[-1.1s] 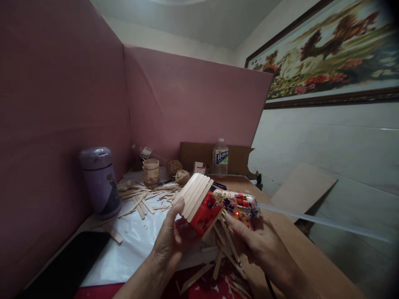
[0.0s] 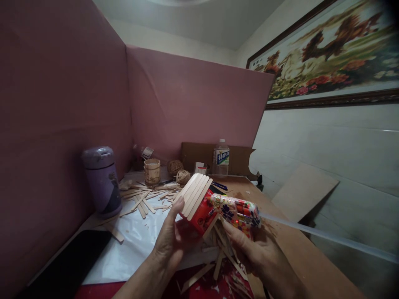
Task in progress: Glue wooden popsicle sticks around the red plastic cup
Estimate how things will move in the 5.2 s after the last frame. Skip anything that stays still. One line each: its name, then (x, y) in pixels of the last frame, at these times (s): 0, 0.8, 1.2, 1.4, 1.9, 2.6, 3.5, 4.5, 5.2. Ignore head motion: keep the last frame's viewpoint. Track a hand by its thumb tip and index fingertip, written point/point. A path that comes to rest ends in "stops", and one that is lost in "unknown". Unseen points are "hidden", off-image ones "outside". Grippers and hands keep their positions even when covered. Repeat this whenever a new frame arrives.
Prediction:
red plastic cup covered with popsicle sticks: (198, 207) (186, 192) (176, 185) (169, 182) (166, 182) (167, 183) (177, 189) (186, 194) (195, 201)
floral hot glue gun: hidden (268, 228) (261, 232) (257, 235) stops
wooden popsicle stick: hidden hidden hidden hidden hidden (199, 190) (220, 203) (221, 202) (202, 194)
left hand: (184, 201)/(190, 202) (171, 191)/(177, 188) (159, 188)/(165, 185) (151, 186)/(158, 181) (148, 185)/(156, 182) (150, 187)/(159, 184) (163, 191)/(167, 189) (170, 193)/(175, 193) (176, 199)/(182, 198)

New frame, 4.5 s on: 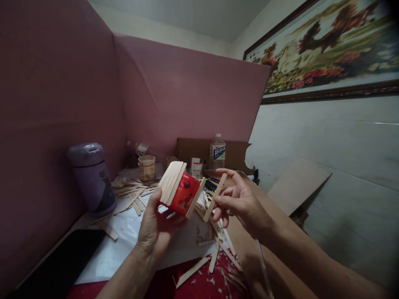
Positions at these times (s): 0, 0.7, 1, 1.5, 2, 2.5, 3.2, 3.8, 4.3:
red plastic cup covered with popsicle sticks: (181, 190) (190, 197) (190, 198) (190, 198) (191, 199) (190, 198) stops
wooden popsicle stick: (215, 197) (197, 190) (195, 196) (194, 197) stops
left hand: (164, 190)/(169, 189) (171, 195)/(177, 194) (170, 196)/(179, 196) (172, 195)/(182, 197) (173, 194)/(181, 196) (173, 195)/(181, 197) (175, 196)/(181, 197) (174, 196)/(176, 193) (174, 196)/(174, 193)
right hand: (213, 197)/(214, 175) (208, 174)/(204, 170) (206, 179)/(202, 175) (204, 180)/(200, 176) (202, 178)/(200, 176) (199, 176)/(199, 175) stops

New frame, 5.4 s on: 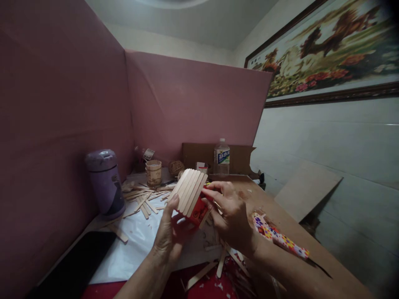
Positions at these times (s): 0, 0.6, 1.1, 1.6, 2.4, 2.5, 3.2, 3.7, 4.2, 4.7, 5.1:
red plastic cup covered with popsicle sticks: (191, 198) (189, 195) (192, 193) (192, 193) (189, 193) (189, 193) (187, 191) (182, 182) (194, 189) (188, 209) (187, 217)
wooden popsicle stick: (197, 196) (198, 197) (190, 190) (191, 191) (197, 193) (196, 194) (199, 194) (176, 179) (191, 188) (176, 222) (177, 232)
left hand: (178, 198)/(182, 197) (180, 197)/(179, 193) (175, 197)/(183, 194) (176, 198)/(186, 196) (177, 198)/(183, 194) (178, 198)/(183, 195) (180, 198)/(176, 193) (160, 191)/(175, 185) (175, 193)/(174, 176) (169, 190)/(174, 193) (161, 195)/(163, 193)
right hand: (208, 198)/(201, 191) (206, 202)/(199, 192) (203, 219)/(192, 209) (197, 223)/(186, 210) (201, 211)/(192, 199) (201, 211)/(192, 202) (202, 197)/(202, 202) (206, 208)/(213, 193) (207, 195)/(201, 184) (191, 235)/(198, 201) (204, 230)/(210, 196)

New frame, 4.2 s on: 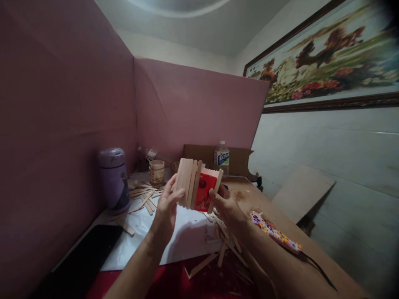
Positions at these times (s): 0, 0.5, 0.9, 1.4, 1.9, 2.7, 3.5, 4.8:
red plastic cup covered with popsicle sticks: (198, 185) (191, 205) (190, 212) (193, 213) (192, 211) (188, 216) (186, 216) (191, 217)
wooden popsicle stick: (196, 184) (181, 216) (181, 226) hidden hidden (197, 216) (196, 213) (199, 215)
left hand: (181, 187)/(179, 174) (174, 186)/(178, 190) (167, 190)/(168, 189) (193, 229)/(191, 224) (193, 223)/(192, 223) (203, 203)/(198, 199) (195, 204)/(186, 200) (199, 205)/(192, 201)
right hand: (210, 190)/(204, 181) (195, 228)/(200, 197) (206, 224)/(211, 193) (210, 273)/(203, 265) (204, 267)/(198, 273) (216, 225)/(207, 215) (216, 226)/(209, 213) (221, 227)/(215, 247)

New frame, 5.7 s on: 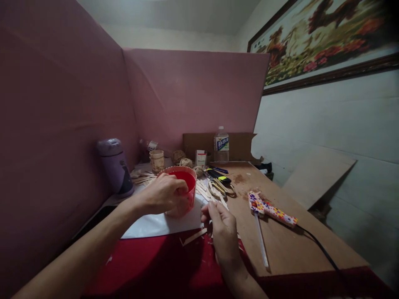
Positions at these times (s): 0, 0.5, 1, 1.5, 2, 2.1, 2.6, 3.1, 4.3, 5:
red plastic cup covered with popsicle sticks: (180, 191) (179, 192) (175, 193) (176, 193) (177, 193) (177, 193) (177, 193) (176, 194) (179, 192) (176, 174)
left hand: (187, 202)/(185, 200) (187, 192)/(182, 197) (184, 197)/(176, 204) (184, 199)/(176, 204) (182, 198)/(177, 203) stops
right hand: (209, 202)/(202, 212) (204, 200)/(198, 212) (182, 188)/(181, 189) (180, 192)/(182, 196) (185, 193)/(182, 198) (187, 192)/(182, 200) (185, 194)/(181, 200) (183, 192)/(181, 197) (187, 193)/(183, 187) (187, 177)/(185, 179)

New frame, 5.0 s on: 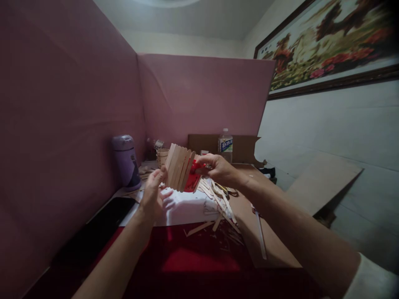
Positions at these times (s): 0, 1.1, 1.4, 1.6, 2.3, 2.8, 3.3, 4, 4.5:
red plastic cup covered with popsicle sticks: (183, 169) (189, 164) (192, 164) (191, 159) (193, 161) (199, 159) (193, 162) (189, 159) (197, 165)
floral hot glue gun: (254, 208) (254, 208) (254, 208) (254, 208) (254, 208) (254, 208) (258, 207) (262, 204) (259, 182)
wooden popsicle stick: (188, 171) (183, 162) (190, 165) (193, 159) (198, 162) (205, 159) (196, 162) (190, 159) (199, 165)
left hand: (162, 165)/(167, 165) (172, 164)/(188, 161) (175, 165)/(188, 160) (175, 164)/(189, 160) (182, 166)/(187, 159) (176, 163)/(195, 162) (172, 162)/(185, 155) (172, 162)/(182, 157) (181, 166)/(191, 164)
right hand: (194, 172)/(191, 174) (203, 150)/(199, 153) (196, 148)/(196, 153) (201, 148)/(201, 153) (199, 146)/(203, 155) (204, 141)/(212, 152) (203, 139)/(200, 139) (268, 213)/(259, 202) (259, 191)/(260, 204)

